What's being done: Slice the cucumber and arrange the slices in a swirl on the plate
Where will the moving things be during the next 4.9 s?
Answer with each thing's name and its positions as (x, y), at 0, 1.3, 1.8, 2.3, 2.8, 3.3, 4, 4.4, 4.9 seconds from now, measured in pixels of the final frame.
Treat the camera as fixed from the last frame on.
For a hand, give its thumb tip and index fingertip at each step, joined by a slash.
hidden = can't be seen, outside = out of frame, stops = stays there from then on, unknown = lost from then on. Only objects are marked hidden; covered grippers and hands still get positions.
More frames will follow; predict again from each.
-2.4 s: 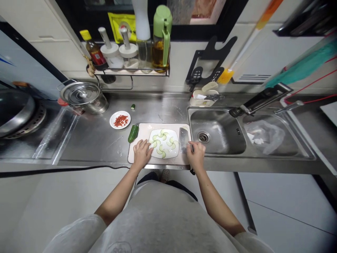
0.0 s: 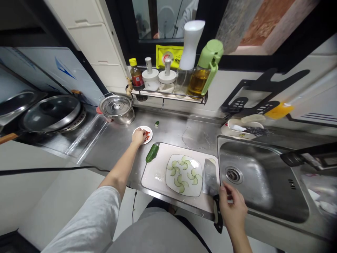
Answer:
left hand: (145, 134)/(146, 134) (185, 159)/(181, 158) (188, 163)/(185, 160) (176, 158)/(175, 156) (182, 161)/(180, 158) (182, 162)/(180, 159) (183, 161)/(180, 158) (176, 160)/(173, 156) (151, 145)/(150, 144)
right hand: (222, 187)/(222, 183) (187, 161)/(186, 161) (192, 163)/(189, 165) (189, 164)/(188, 166) (186, 162)/(186, 165) (186, 162)/(186, 165) (188, 162)/(187, 163) (198, 165)/(197, 166) (202, 171)/(201, 174)

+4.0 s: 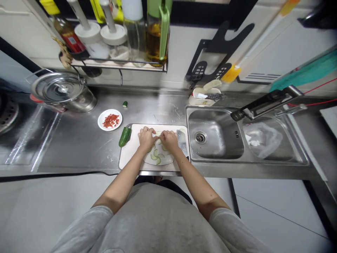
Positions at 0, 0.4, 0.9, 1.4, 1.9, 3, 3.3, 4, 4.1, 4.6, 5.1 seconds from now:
small red goji berry: hidden hidden hidden hidden hidden (134, 119) (151, 131) (169, 148) stops
left hand: (157, 136)/(154, 134) (150, 136)/(147, 133) (121, 128)/(121, 127) (109, 125)/(110, 124) (108, 119)/(110, 118) (134, 120)/(135, 120) (150, 131)/(151, 130) (162, 146)/(161, 145) (163, 147)/(163, 146) (166, 146)/(165, 146) (167, 146)/(165, 146)
right hand: (162, 136)/(162, 137) (170, 135)/(170, 137) (173, 140)/(174, 143) (169, 147)/(169, 148) (172, 148)/(172, 147) (163, 136)/(162, 138) (154, 135)/(154, 134) (172, 147)/(171, 150) (172, 147)/(171, 149) (170, 146)/(170, 149) (172, 146)/(172, 147)

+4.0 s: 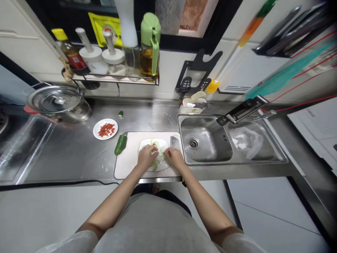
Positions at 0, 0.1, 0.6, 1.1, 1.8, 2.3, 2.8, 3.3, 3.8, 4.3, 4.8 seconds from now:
left hand: (157, 152)/(157, 151) (159, 152)/(158, 152) (162, 152)/(161, 152) (162, 152)/(161, 152) (162, 152)/(160, 152) (158, 151)/(157, 150) (125, 144)/(125, 143) (98, 131)/(100, 130) (102, 131)/(104, 130) (101, 131)/(102, 131) (117, 127)/(116, 129)
right hand: (167, 151)/(167, 155) (167, 152)/(166, 155) (165, 152)/(165, 154) (167, 152)/(167, 152) (166, 152)/(166, 153) (168, 151)/(168, 151) (166, 149)/(167, 150) (169, 149)/(170, 149) (167, 148)/(168, 149) (167, 148)/(168, 149) (162, 146)/(162, 147)

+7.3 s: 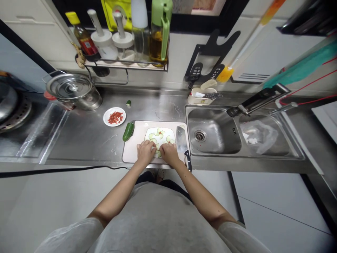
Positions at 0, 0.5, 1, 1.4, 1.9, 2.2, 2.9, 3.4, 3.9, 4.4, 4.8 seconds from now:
small red goji berry: hidden hidden hidden hidden hidden hidden hidden hidden hidden (109, 115) (129, 126)
left hand: (156, 148)/(154, 147) (157, 149)/(155, 149) (156, 148)/(155, 147) (155, 141)/(153, 141) (138, 132)/(138, 132) (130, 128)/(129, 128) (108, 118)/(110, 118) (109, 121)/(110, 120) (109, 118)/(108, 118) (110, 114)/(110, 115) (130, 127)/(128, 126)
right hand: (161, 147)/(161, 151) (160, 148)/(161, 152) (164, 147)/(163, 148) (164, 145)/(163, 146) (165, 143)/(165, 146) (166, 143)/(167, 146) (169, 139)/(170, 141) (168, 139)/(169, 141) (168, 139)/(169, 142) (169, 141)/(169, 143) (170, 144)/(169, 147)

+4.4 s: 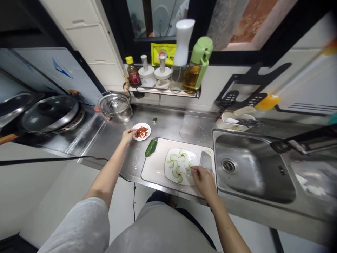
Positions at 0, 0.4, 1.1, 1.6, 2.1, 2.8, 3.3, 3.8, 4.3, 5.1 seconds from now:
small red goji berry: (136, 131) (152, 144) (174, 171) (173, 167) (172, 161) stops
left hand: (137, 130)/(137, 130) (153, 145)/(152, 143) (171, 174)/(173, 171) (168, 165)/(169, 160) (166, 159)/(166, 157) (169, 160)/(169, 157) (167, 158)/(167, 156) (170, 160)/(168, 157) (168, 158)/(167, 156) (165, 166)/(162, 162)
right hand: (192, 169)/(191, 170) (193, 173)/(191, 176) (175, 175)/(174, 177) (176, 167)/(175, 170) (174, 160)/(174, 163) (173, 159)/(173, 161) (178, 157)/(177, 159) (175, 159)/(175, 161) (181, 156)/(181, 158) (201, 177)/(201, 174)

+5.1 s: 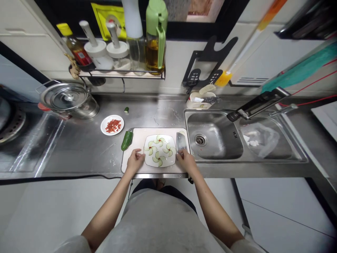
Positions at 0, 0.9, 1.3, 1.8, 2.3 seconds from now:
white square plate with cucumber slices: (160, 150) (161, 152) (160, 159) (159, 160) (163, 160)
small red goji berry: (169, 150) (173, 150) (173, 157) (173, 157) (177, 157)
small red goji berry: (159, 158) (160, 162) (159, 171) (159, 171) (163, 170)
small red goji berry: (150, 148) (149, 149) (145, 155) (145, 156) (149, 154)
left hand: (144, 154)/(141, 150) (147, 164)/(143, 157) (143, 174)/(139, 164) (143, 174)/(138, 165) (147, 174)/(143, 165)
right hand: (178, 155)/(178, 153) (179, 160)/(180, 159) (181, 168)/(183, 166) (180, 168)/(182, 166) (183, 163)/(181, 161)

